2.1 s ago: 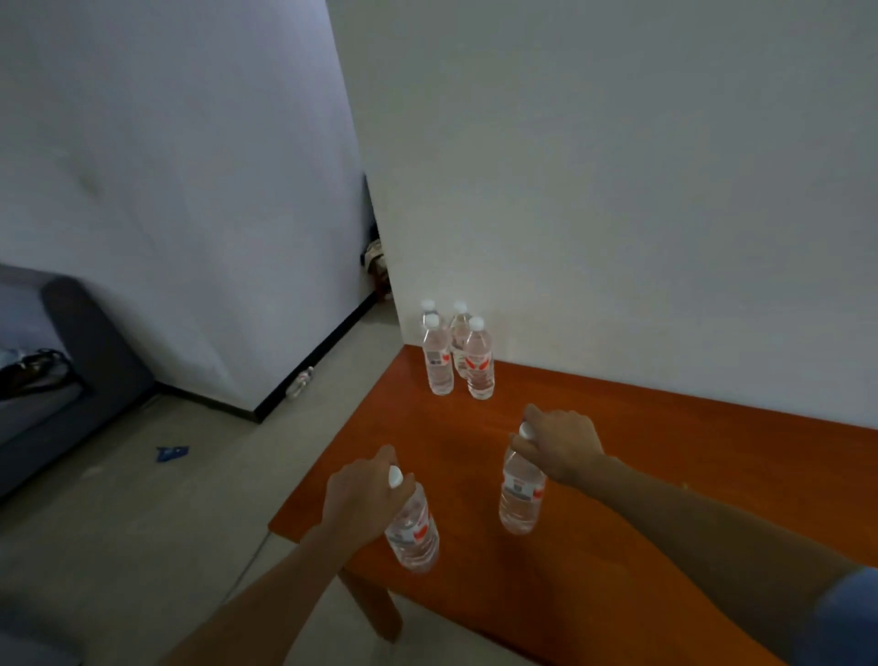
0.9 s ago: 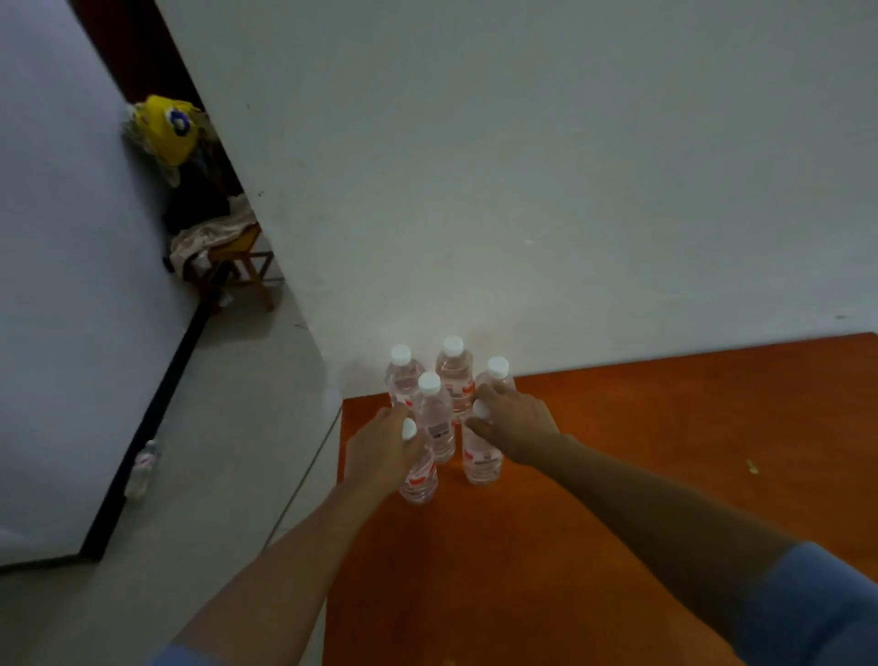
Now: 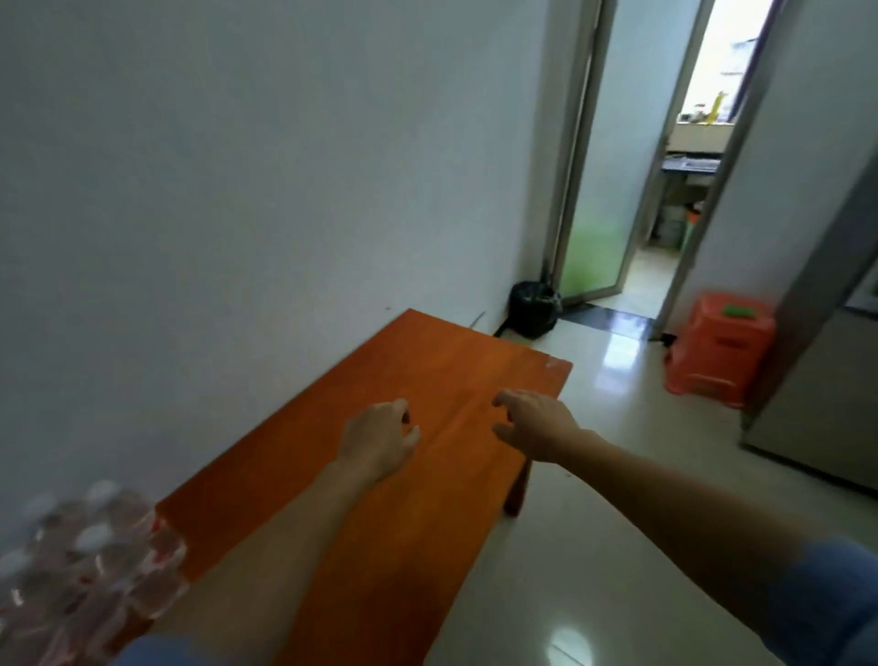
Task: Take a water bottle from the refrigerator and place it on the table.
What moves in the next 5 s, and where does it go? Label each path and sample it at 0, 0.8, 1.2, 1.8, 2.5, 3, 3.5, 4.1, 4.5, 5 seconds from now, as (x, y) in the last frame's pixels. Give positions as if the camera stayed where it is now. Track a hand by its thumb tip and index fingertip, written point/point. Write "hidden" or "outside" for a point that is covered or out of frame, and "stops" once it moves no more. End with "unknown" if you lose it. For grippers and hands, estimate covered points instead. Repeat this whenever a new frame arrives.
left hand: (421, 421)/(409, 418) outside outside outside outside outside outside outside outside outside
right hand: (489, 423)/(492, 402) outside outside outside outside outside outside outside outside outside

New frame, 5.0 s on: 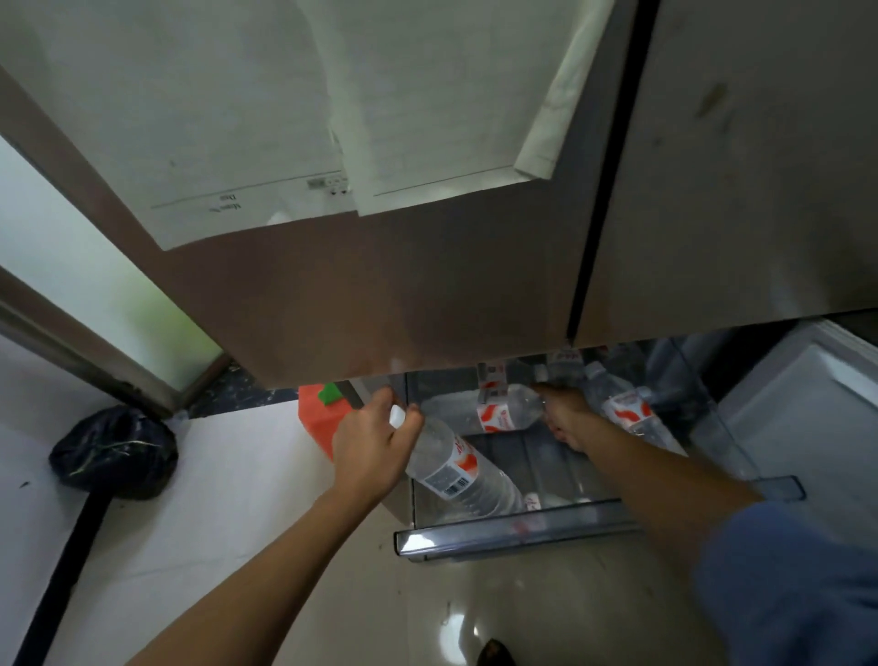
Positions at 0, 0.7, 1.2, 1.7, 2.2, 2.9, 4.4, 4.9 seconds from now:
clear water bottle with red-white label: (456, 470) (472, 529) outside hidden hidden hidden hidden hidden
clear water bottle with red-white label: (487, 411) (594, 441) outside hidden hidden hidden hidden hidden
left hand: (416, 398)/(405, 412) (421, 439)/(385, 454) outside unknown
right hand: (533, 382)/(535, 404) (659, 387)/(678, 387) outside unknown

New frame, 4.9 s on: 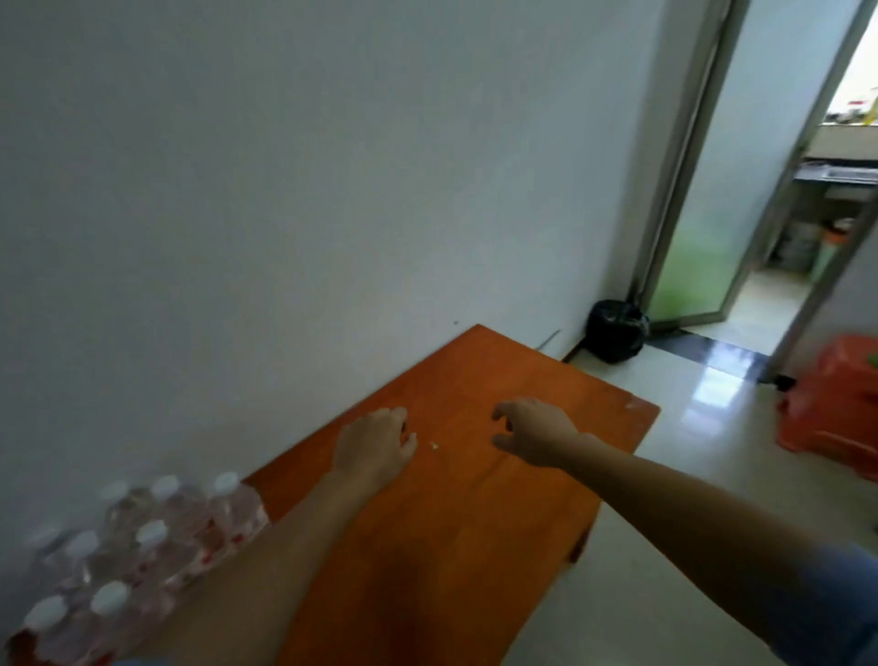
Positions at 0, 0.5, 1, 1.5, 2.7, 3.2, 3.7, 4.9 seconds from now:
left hand: (417, 425)/(405, 423) (852, 467)/(822, 457) outside outside outside outside outside outside
right hand: (489, 436)/(491, 412) outside outside outside outside outside outside outside

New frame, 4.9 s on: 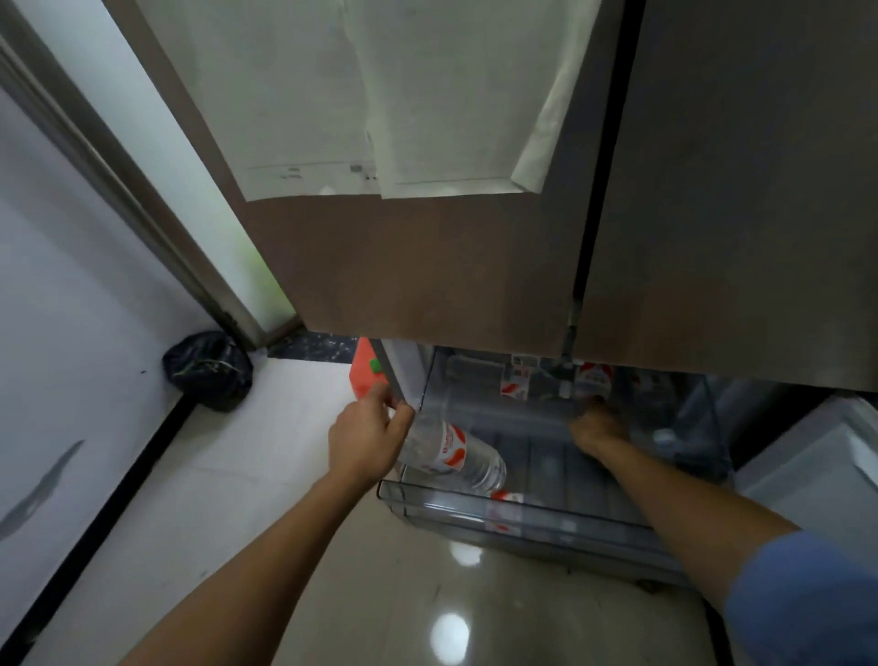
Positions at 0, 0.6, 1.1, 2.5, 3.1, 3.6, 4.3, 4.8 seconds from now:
clear water bottle with red-white label: (446, 450) (457, 446) (430, 474) hidden hidden hidden hidden hidden
clear water bottle with red-white label: (593, 383) (593, 395) (615, 449) hidden hidden hidden hidden hidden
left hand: (406, 397)/(395, 405) (425, 395)/(415, 397) (431, 392)/(420, 390) unknown
right hand: (571, 413)/(587, 403) (568, 407)/(588, 419) (690, 447)/(678, 466) unknown

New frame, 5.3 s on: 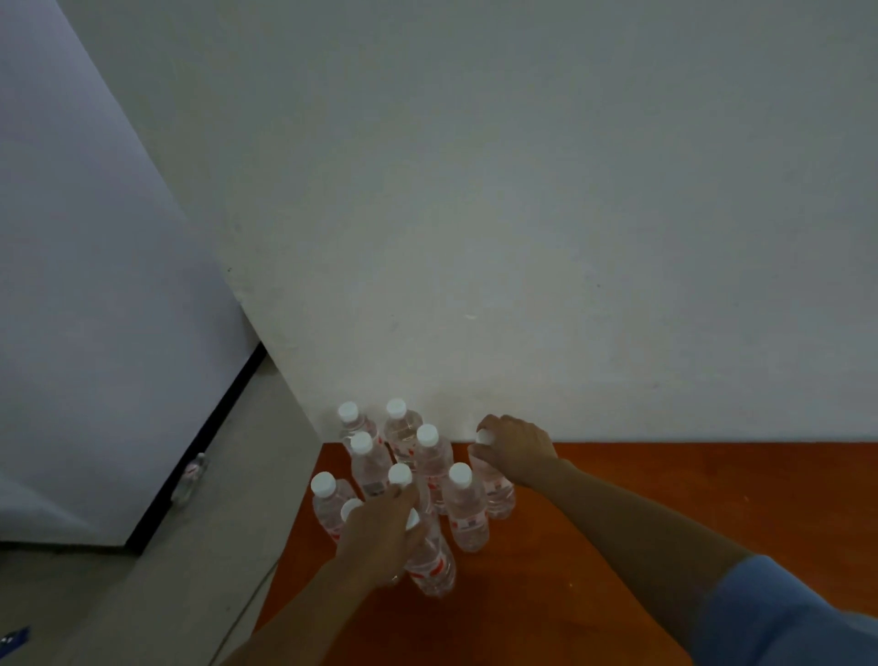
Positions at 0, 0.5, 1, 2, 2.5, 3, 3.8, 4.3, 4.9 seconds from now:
clear water bottle with red-white label: (428, 556) (386, 592) (386, 592) hidden hidden hidden hidden hidden hidden
left hand: (433, 516)/(426, 499) (416, 504)/(414, 498) outside unknown
right hand: (470, 441)/(483, 428) (514, 480)/(535, 452) outside unknown

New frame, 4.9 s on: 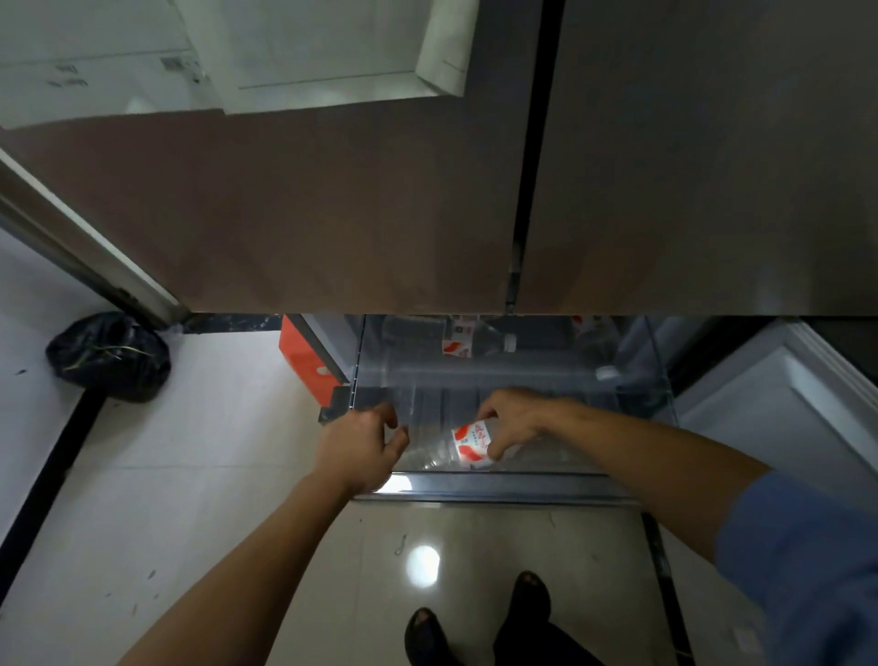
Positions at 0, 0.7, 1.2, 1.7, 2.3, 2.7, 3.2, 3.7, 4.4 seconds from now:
clear water bottle with red-white label: (466, 445) (516, 433) (591, 434) (597, 442) (556, 448) (511, 455) outside outside hidden
clear water bottle with red-white label: (450, 342) (450, 342) (450, 342) (441, 354) (435, 375) (366, 436) outside outside hidden
left hand: (409, 423)/(396, 425) (444, 394)/(435, 389) (499, 366)/(513, 340) (503, 376)/(508, 369) (444, 384)/(444, 355) (364, 398)/(340, 383) outside unknown
right hand: (491, 461)/(481, 427) (578, 416)/(576, 404) (636, 381)/(651, 400) (648, 392)/(664, 424) (568, 405)/(592, 402) (506, 398)/(540, 389) outside unknown

